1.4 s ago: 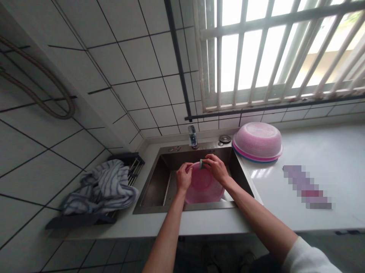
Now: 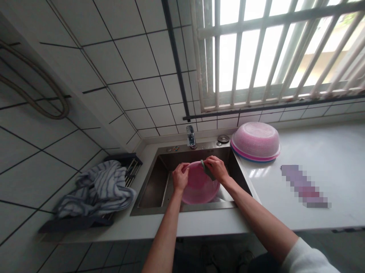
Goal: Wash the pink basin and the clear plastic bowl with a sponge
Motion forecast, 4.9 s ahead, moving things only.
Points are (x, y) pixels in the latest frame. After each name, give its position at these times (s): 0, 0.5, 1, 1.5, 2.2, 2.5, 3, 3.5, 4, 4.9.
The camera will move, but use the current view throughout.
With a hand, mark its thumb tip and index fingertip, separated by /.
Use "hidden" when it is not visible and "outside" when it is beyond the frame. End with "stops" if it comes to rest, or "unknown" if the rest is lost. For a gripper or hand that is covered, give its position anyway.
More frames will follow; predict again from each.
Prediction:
green sponge: (205, 167) (202, 164) (200, 164) (199, 166) (203, 164) (201, 165) (203, 163) (204, 163) (201, 166) (198, 168)

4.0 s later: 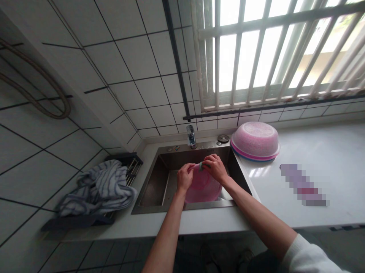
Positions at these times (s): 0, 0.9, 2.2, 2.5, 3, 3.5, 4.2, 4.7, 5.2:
left hand: (194, 168)/(196, 166) (195, 168)/(198, 167) (193, 169)/(195, 166) (187, 166)/(188, 163) (191, 169)/(193, 161) (193, 168)/(195, 165) (194, 169)/(197, 166) (193, 168)/(196, 166) (190, 169)/(193, 165)
right hand: (203, 165)/(201, 165) (202, 167)/(199, 166) (204, 165)/(202, 164) (209, 161)/(208, 160) (207, 163)/(206, 162) (202, 166)/(200, 164) (202, 167)/(200, 165) (202, 167)/(200, 166) (205, 164)/(204, 163)

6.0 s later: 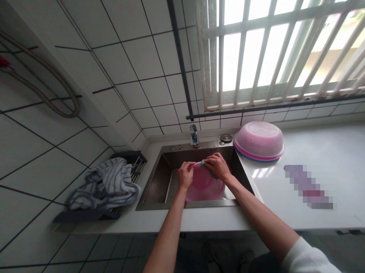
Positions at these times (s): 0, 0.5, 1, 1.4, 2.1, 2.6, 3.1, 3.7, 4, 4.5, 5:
right hand: (205, 164)/(203, 163) (207, 162)/(206, 160) (207, 161)/(206, 160) (207, 161)/(206, 160) (204, 166)/(202, 164) (205, 164)/(204, 162) (208, 162)/(206, 161) (211, 159)/(209, 157) (209, 161)/(207, 159) (205, 164)/(202, 163) (204, 165)/(201, 163)

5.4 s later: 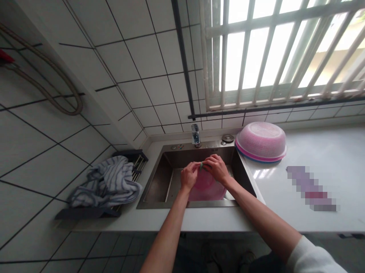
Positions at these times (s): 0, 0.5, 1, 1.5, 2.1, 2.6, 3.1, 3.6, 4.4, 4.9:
green sponge: (202, 165) (206, 161) (209, 160) (210, 160) (206, 163) (210, 165) (209, 159) (213, 158) (202, 165) (202, 165)
left hand: (198, 166)/(201, 164) (194, 165)/(197, 162) (193, 165)/(196, 161) (195, 165)/(197, 161) (196, 165)/(199, 162) (195, 165)/(198, 162) (193, 164)/(195, 161) (190, 165)/(192, 160) (199, 167)/(201, 165) (198, 165)/(201, 164)
right hand: (204, 166)/(202, 165) (207, 163)/(206, 161) (209, 160)/(208, 159) (210, 161)/(208, 160) (207, 164)/(205, 162) (208, 163)/(206, 162) (211, 160)/(208, 159) (215, 158)/(213, 156) (205, 165)/(201, 165) (205, 165)/(201, 163)

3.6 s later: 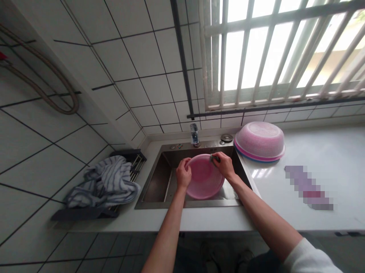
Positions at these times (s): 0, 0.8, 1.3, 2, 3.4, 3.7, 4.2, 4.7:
green sponge: (212, 158) (201, 165) (201, 165) (203, 162) (212, 164) (210, 157) (205, 166) (204, 164)
left hand: (189, 165)/(191, 159) (198, 167)/(200, 165) (196, 165)/(199, 163) (195, 165)/(197, 164) (193, 166)/(195, 163) (194, 166)/(197, 164) (195, 166)/(197, 164) (197, 167)/(199, 165)
right hand: (214, 158)/(212, 156) (204, 165)/(200, 165) (204, 165)/(200, 163) (207, 164)/(202, 162) (212, 156)/(211, 157) (212, 156)/(210, 157) (207, 163)/(205, 162) (206, 164)/(205, 165)

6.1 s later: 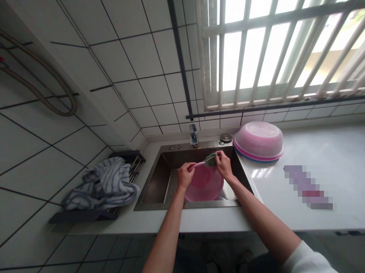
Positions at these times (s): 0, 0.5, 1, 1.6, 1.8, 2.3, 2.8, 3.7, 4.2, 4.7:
green sponge: (211, 160) (205, 162) (208, 162) (201, 164) (206, 159) (202, 159) (203, 162) (199, 163) (203, 161) (207, 159)
right hand: (217, 154)/(215, 154) (204, 162)/(205, 166) (208, 162)/(206, 161) (204, 165)/(200, 163) (208, 162)/(204, 159) (207, 162)/(204, 158) (206, 164)/(202, 162) (204, 166)/(198, 163) (206, 164)/(200, 161) (209, 161)/(204, 157)

